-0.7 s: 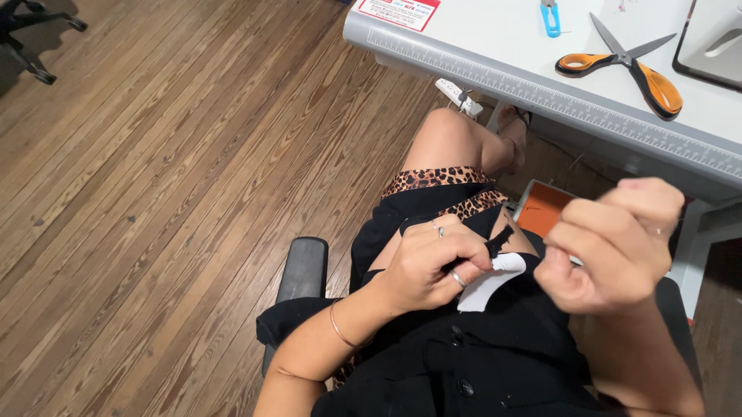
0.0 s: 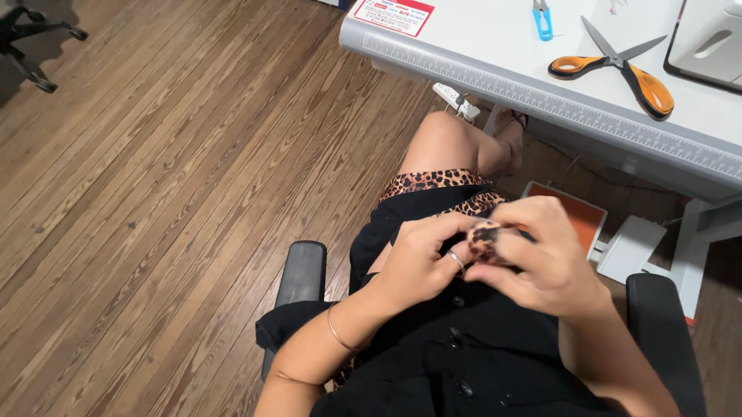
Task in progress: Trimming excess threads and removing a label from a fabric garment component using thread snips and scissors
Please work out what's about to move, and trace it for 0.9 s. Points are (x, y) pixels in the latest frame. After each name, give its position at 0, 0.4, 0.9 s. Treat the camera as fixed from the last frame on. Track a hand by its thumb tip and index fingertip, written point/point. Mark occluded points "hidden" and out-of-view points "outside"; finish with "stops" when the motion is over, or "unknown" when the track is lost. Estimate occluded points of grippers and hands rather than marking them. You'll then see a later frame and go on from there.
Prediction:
black garment with leopard-print trim: (481, 237) (491, 247) (495, 247)
left hand: (477, 245)/(483, 229) (482, 249)/(487, 238) (489, 251)/(496, 249)
right hand: (468, 275)/(482, 239) (521, 222)/(519, 226) (546, 197)/(526, 209)

